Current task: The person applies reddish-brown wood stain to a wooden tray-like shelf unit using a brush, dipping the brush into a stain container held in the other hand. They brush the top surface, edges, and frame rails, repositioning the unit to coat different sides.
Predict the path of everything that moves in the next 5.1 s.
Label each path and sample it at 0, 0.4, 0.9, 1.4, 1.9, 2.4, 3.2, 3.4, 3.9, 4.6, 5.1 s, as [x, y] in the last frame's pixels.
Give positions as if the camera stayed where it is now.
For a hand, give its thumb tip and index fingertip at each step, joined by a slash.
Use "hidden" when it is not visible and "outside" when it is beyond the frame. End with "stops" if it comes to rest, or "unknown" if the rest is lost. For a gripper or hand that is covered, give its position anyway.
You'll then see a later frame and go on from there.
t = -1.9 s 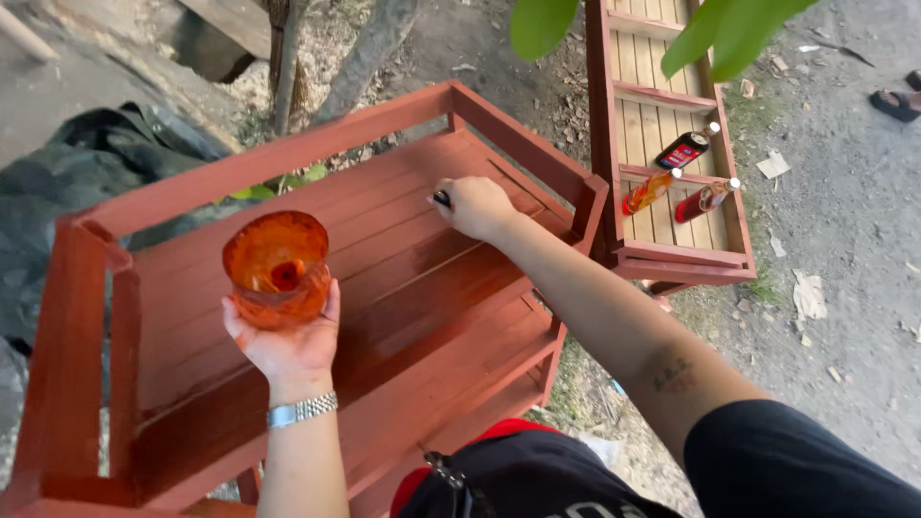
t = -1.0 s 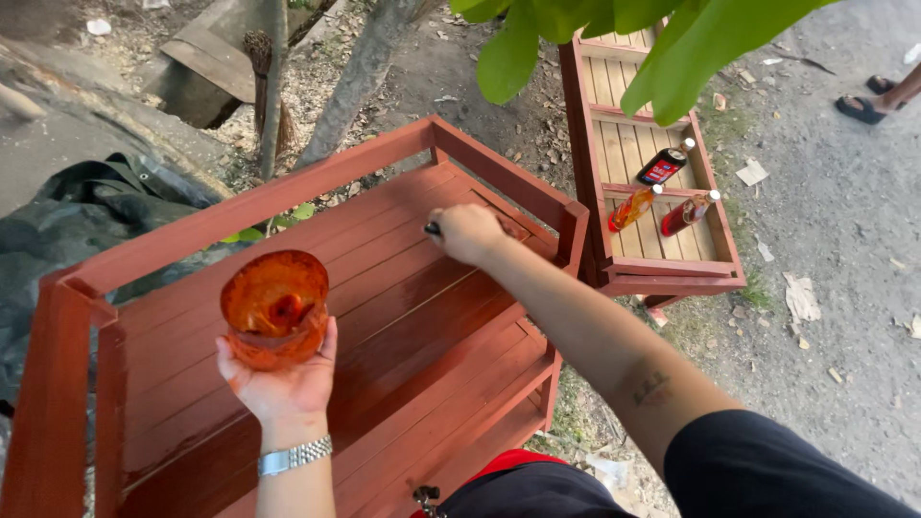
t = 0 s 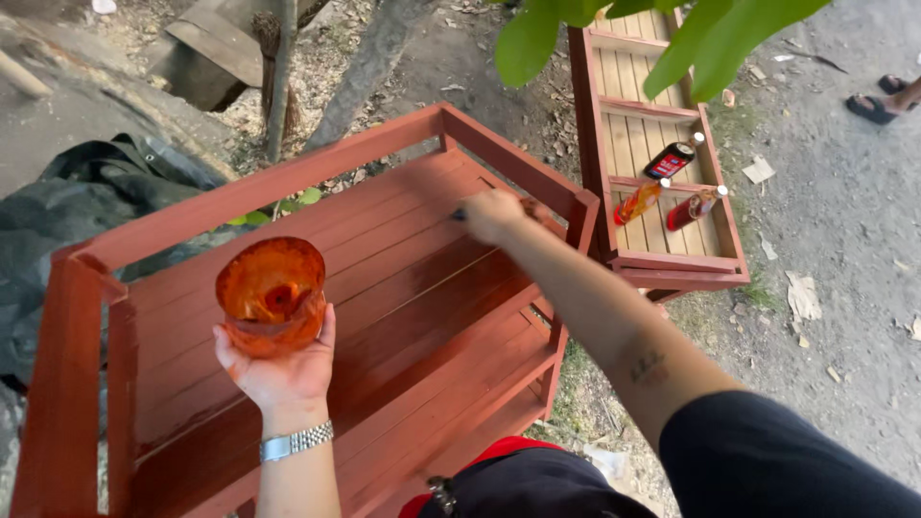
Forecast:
orange-stained plastic cup: [272, 296] [201, 305] [218, 301] [185, 327] [203, 320] [207, 315] [183, 355] [158, 388] [176, 493] [185, 515] [214, 482]
paintbrush with yellow and black handle: [497, 213] [370, 262] [451, 206] [316, 273] [427, 209] [343, 265] [333, 273] [288, 264] [283, 290] [275, 301] [236, 321]
left hand: [217, 330]/[245, 291] [155, 351]/[182, 305] [167, 344]/[196, 305] [129, 380]/[152, 332] [145, 372]/[171, 327] [154, 365]/[177, 324] [118, 418]/[144, 362] [90, 462]/[112, 392] outside/[136, 511] outside outside/[151, 491]
right hand: [467, 221]/[466, 222] [315, 269]/[332, 266] [428, 173]/[444, 190] [299, 237]/[316, 254] [403, 200]/[411, 201] [325, 222]/[342, 243] [295, 260]/[317, 263] [280, 234]/[272, 240] [284, 268]/[285, 274] [263, 280]/[264, 289] [220, 308]/[232, 313]

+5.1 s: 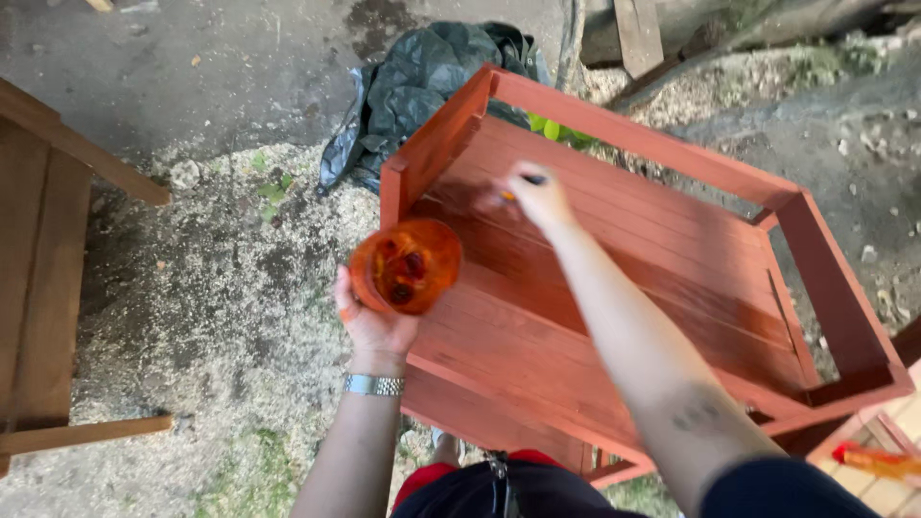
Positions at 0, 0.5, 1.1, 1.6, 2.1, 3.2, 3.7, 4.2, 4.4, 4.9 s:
orange-stained plastic cup: [404, 268] [472, 257] [487, 249] [487, 229] [475, 228] [365, 271] [371, 269] [375, 273] [377, 278] [368, 279]
paintbrush with yellow and black handle: [498, 196] [625, 294] [540, 277] [593, 239] [600, 237] [498, 187] [559, 228] [461, 201] [509, 187] [476, 180]
left hand: [338, 268]/[377, 234] [418, 240]/[447, 202] [433, 227]/[465, 197] [429, 215]/[463, 196] [417, 221]/[453, 200] [306, 295]/[342, 257] [306, 292]/[348, 257] [310, 291]/[348, 257] [311, 296]/[351, 263] [303, 300]/[341, 264]
right hand: [499, 178]/[502, 188] [659, 306]/[661, 300] [545, 280]/[546, 276] [692, 206]/[634, 230] [695, 213]/[641, 232] [533, 166]/[525, 175] [573, 204]/[566, 206] [473, 180]/[469, 190] [512, 161]/[507, 174] [494, 164]/[488, 172]

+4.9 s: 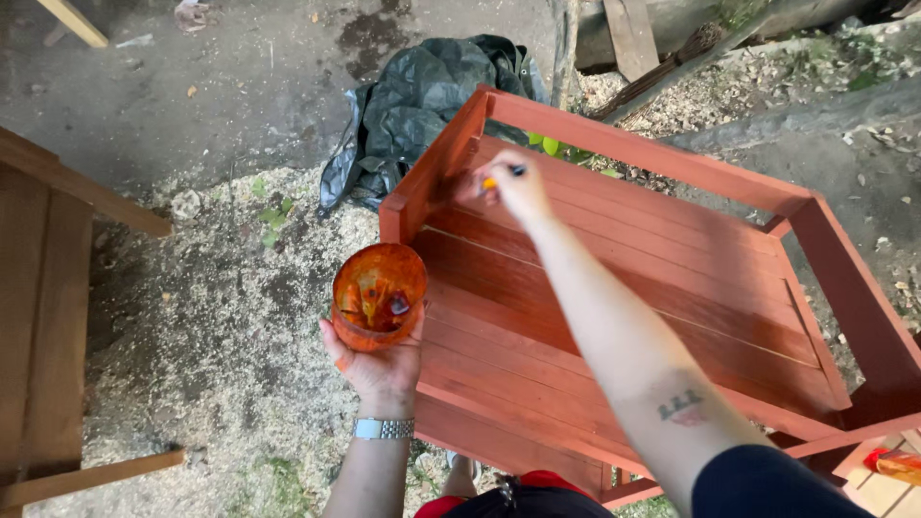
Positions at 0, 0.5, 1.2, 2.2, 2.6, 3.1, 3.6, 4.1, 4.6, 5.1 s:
orange-stained plastic cup: [380, 296] [375, 296] [376, 294] [369, 286] [370, 283] [376, 276] [421, 257] [351, 277] [402, 287] [404, 281]
paintbrush with yellow and black handle: [479, 186] [461, 217] [452, 236] [477, 220] [462, 231] [462, 224] [668, 291] [457, 175] [458, 185] [466, 192]
left hand: [317, 325]/[351, 284] [314, 326]/[347, 285] [314, 324]/[349, 284] [312, 319]/[345, 278] [311, 316]/[343, 276] [314, 305]/[350, 265] [349, 275]/[394, 239] [278, 302]/[325, 257] [328, 304]/[370, 264] [335, 295]/[374, 262]
right hand: [496, 168]/[491, 177] [468, 191]/[470, 203] [456, 234]/[460, 239] [469, 226]/[473, 229] [472, 216]/[471, 223] [478, 203]/[475, 212] [665, 255]/[674, 265] [460, 143]/[471, 158] [468, 151]/[473, 169] [467, 159]/[473, 176]

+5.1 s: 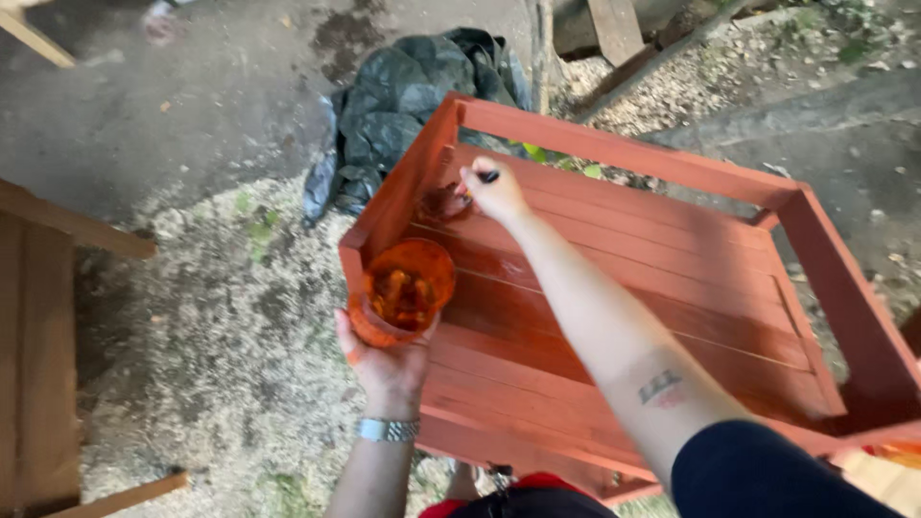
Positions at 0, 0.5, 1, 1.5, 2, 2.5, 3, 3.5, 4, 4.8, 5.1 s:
orange-stained plastic cup: [401, 292] [403, 293] [405, 293] [422, 286] [406, 297] [420, 285] [426, 279] [425, 277] [420, 267] [420, 269] [435, 254]
paintbrush with yellow and black handle: [456, 196] [466, 208] [490, 179] [614, 224] [469, 173] [572, 215] [576, 241] [539, 237] [525, 232] [524, 228] [570, 238]
left hand: [335, 314]/[371, 275] [337, 314]/[376, 274] [337, 314]/[372, 274] [354, 304]/[391, 264] [339, 319]/[374, 278] [350, 305]/[383, 265] [356, 298]/[393, 261] [357, 296]/[394, 259] [357, 285]/[398, 248] [356, 286]/[393, 250] [374, 269]/[411, 236]
right hand: [455, 163]/[462, 179] [469, 183]/[472, 196] [493, 154]/[495, 164] [594, 193]/[606, 203] [471, 132]/[466, 147] [557, 170]/[565, 184] [596, 207]/[594, 221] [526, 212]/[533, 218] [539, 195]/[533, 209] [504, 202]/[511, 213] [585, 190]/[589, 205]

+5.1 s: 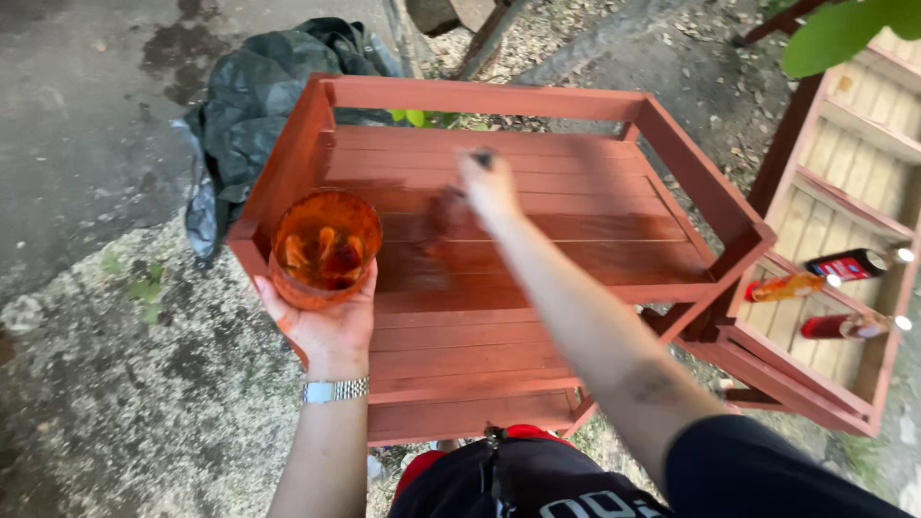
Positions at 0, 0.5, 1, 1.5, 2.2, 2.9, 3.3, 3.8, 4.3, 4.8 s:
orange-stained plastic cup: [325, 249] [326, 240] [337, 231] [395, 215] [426, 225] [429, 210] [429, 207] [428, 200] [358, 233] [362, 279]
paintbrush with yellow and black handle: [459, 196] [621, 191] [518, 231] [535, 241] [487, 257] [522, 208] [528, 209] [517, 187] [456, 165] [368, 173]
left hand: [257, 283]/[293, 238] [261, 270]/[294, 229] [274, 256]/[305, 218] [331, 216]/[369, 188] [376, 217]/[395, 174] [378, 201]/[404, 179] [383, 201]/[413, 184] [380, 196]/[412, 180] [309, 249]/[336, 228] [304, 282]/[340, 263]
right hand: [458, 145]/[466, 159] [598, 164]/[608, 175] [532, 198]/[529, 199] [515, 227]/[527, 233] [499, 277]/[493, 272] [589, 184]/[559, 174] [603, 192]/[566, 184] [585, 176]/[557, 181] [495, 143]/[488, 151] [370, 146]/[376, 139]

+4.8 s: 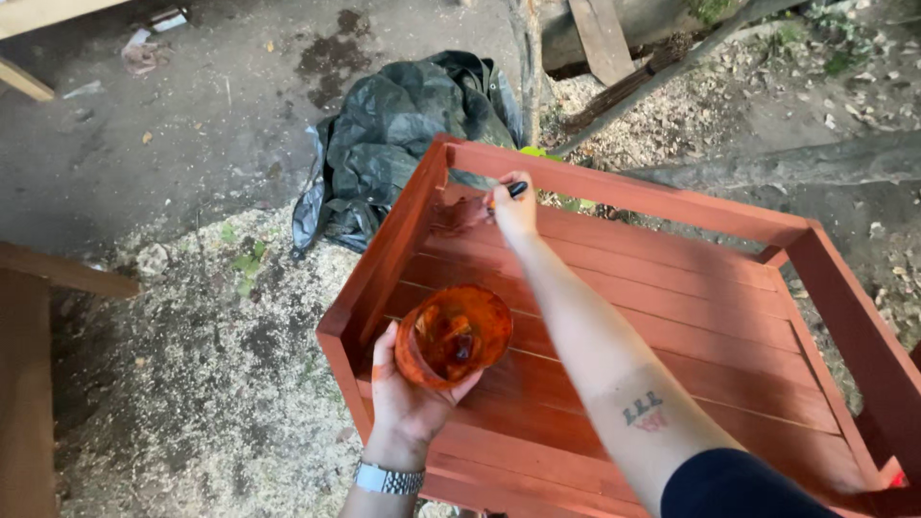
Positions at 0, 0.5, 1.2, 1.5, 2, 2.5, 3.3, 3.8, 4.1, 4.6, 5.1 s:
orange-stained plastic cup: [453, 337] [463, 336] [467, 339] [444, 351] [475, 328] [450, 339] [453, 317] [469, 314] [446, 312] [468, 306] [449, 300]
paintbrush with yellow and black handle: [482, 206] [498, 195] [625, 260] [451, 214] [662, 257] [504, 224] [499, 199] [722, 252] [546, 247] [730, 291] [567, 252]
left hand: [390, 327]/[433, 309] [397, 328]/[442, 309] [400, 327]/[445, 304] [379, 339]/[423, 310] [411, 317]/[453, 296] [386, 331]/[429, 305] [392, 315]/[427, 291] [406, 310]/[443, 288] [388, 311]/[422, 285] [407, 302]/[443, 278] [393, 302]/[427, 276]
right hand: [492, 177]/[500, 170] [516, 166]/[523, 159] [605, 227]/[610, 219] [452, 181]/[457, 177] [650, 223]/[661, 214] [512, 190]/[514, 180] [497, 164]/[499, 155] [712, 225]/[721, 213] [536, 223]/[545, 216] [743, 262]/[750, 257] [552, 231]/[558, 223]

